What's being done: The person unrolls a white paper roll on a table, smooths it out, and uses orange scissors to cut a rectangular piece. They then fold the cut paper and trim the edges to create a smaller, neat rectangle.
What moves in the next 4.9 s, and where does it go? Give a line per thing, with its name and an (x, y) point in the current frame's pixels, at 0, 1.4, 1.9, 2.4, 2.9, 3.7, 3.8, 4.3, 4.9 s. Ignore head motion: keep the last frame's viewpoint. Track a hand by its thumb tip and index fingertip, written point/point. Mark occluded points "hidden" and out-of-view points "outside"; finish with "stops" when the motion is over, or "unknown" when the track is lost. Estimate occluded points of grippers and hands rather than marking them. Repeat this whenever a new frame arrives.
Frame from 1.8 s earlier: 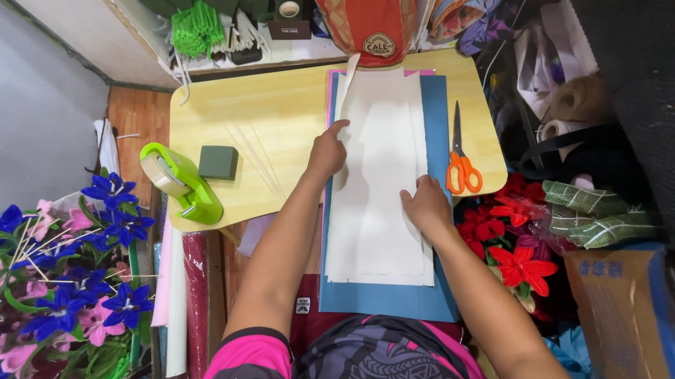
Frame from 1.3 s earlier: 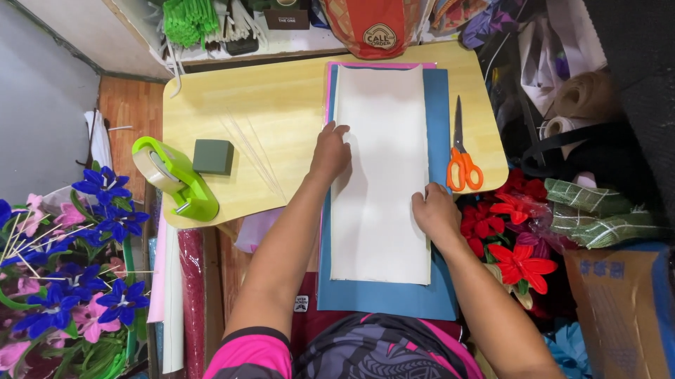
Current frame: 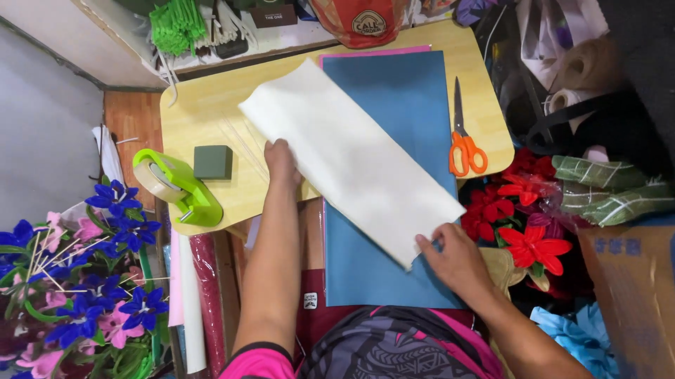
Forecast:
white paper sheets: (350, 163) (391, 212) (398, 190) (363, 184) (353, 190) (354, 190) (354, 189) (347, 179) (345, 146)
left hand: (288, 138)/(278, 134) (262, 202)/(263, 201) (297, 196)/(300, 203) (304, 199)/(294, 195) (304, 200)/(305, 193) (303, 199)/(309, 198) (302, 200)/(309, 199) (304, 185)/(303, 180) (298, 156)/(289, 152)
right hand: (418, 237)/(433, 240) (503, 248)/(508, 224) (494, 172)/(494, 135) (329, 227)/(328, 217) (325, 231)/(325, 228) (311, 238)/(312, 230) (312, 238)/(313, 229) (352, 197)/(361, 167) (358, 167)/(382, 139)

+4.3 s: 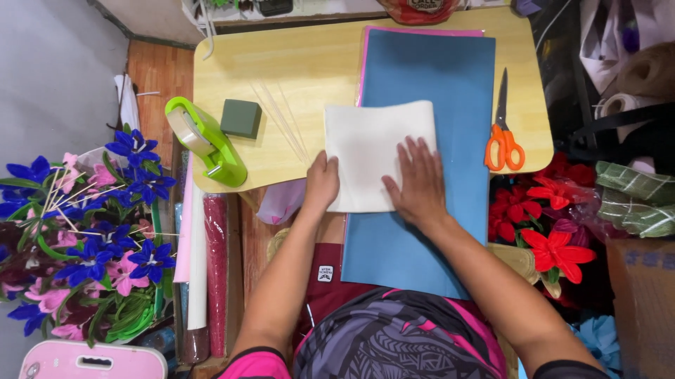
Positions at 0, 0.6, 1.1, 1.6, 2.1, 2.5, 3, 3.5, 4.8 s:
white paper sheets: (381, 157) (380, 124) stops
orange-handled scissors: (501, 128) (501, 128) (501, 128) (501, 128) (501, 128) (501, 130) (485, 207) (452, 240) (439, 191)
left hand: (337, 157)/(334, 152) (330, 127)/(322, 123) (433, 100)/(433, 101) (436, 97)/(440, 85) (427, 116)/(430, 99) (426, 109)/(426, 89) (422, 113)/(423, 95) (424, 115)/(423, 95) (435, 117)/(427, 98)
right hand: (384, 176)/(398, 146) (392, 146)/(419, 122) (397, 152)/(416, 122) (397, 155)/(429, 122) (400, 158)/(427, 122) (490, 155)/(507, 133) (469, 231)/(491, 224) (437, 263)/(464, 260) (420, 208)/(450, 211)

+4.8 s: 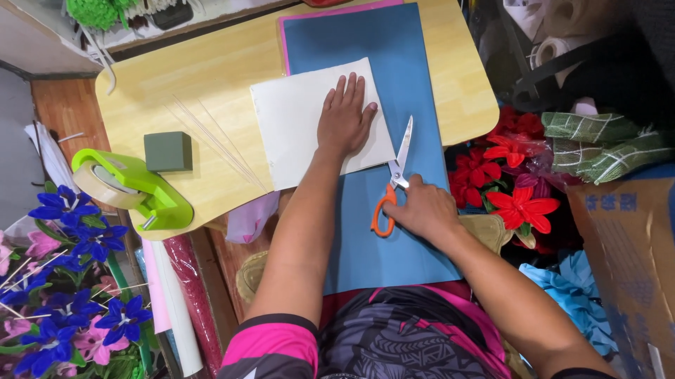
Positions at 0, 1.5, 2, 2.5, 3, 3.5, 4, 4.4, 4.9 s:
orange-handled scissors: (397, 179) (397, 155) (404, 150) (388, 128) (391, 124) (385, 111) (379, 99) (378, 100) (439, 91)
right hand: (381, 203)/(412, 197) (383, 184)/(410, 171) (404, 184)/(421, 172) (373, 157)/(400, 147) (383, 157)/(403, 148) (384, 153)/(404, 140) (389, 130)/(399, 122) (391, 129)/(395, 119) (439, 121)/(457, 105)

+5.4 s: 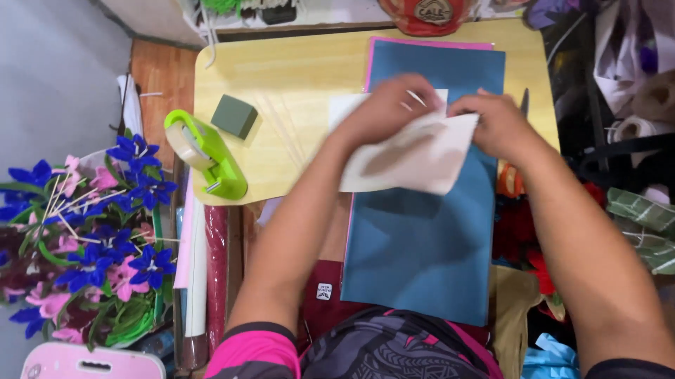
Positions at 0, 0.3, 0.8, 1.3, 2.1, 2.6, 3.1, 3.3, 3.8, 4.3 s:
white paper sheets: (406, 147) (407, 113) (398, 124) (412, 126) (405, 153) (401, 144) (434, 117) (439, 128) (435, 130) (440, 127)
left hand: (432, 104)/(435, 103) (273, 100)/(241, 78) (336, 152)/(325, 124) (339, 175)/(350, 171) (370, 191)/(366, 154) (354, 172)/(359, 169) (380, 144)/(364, 116) (399, 197)/(399, 159) (399, 189)/(393, 161) (304, 155)/(288, 156)
right hand: (457, 125)/(448, 116) (454, 120)/(451, 107) (432, 152)/(438, 149) (446, 144)/(444, 137) (420, 186)/(445, 184) (408, 214)/(417, 177) (459, 146)/(476, 146) (454, 164)/(476, 162) (421, 181)/(434, 166) (372, 175)/(379, 167)

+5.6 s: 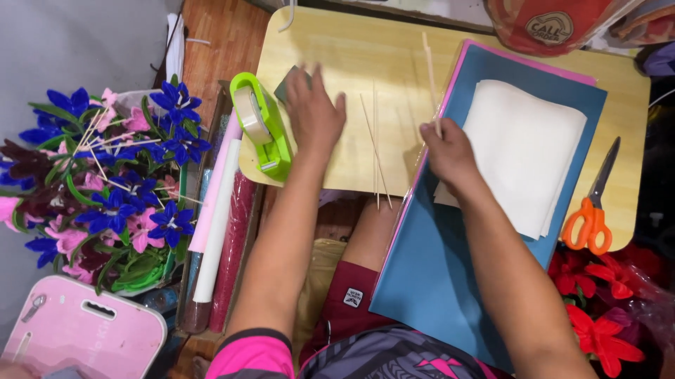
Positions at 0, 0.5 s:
thin wooden sticks: (432, 89) (629, 179)
left hand: (341, 95)/(317, 65) (483, 211)/(482, 181)
right hand: (425, 124)/(433, 139) (581, 198)/(615, 208)

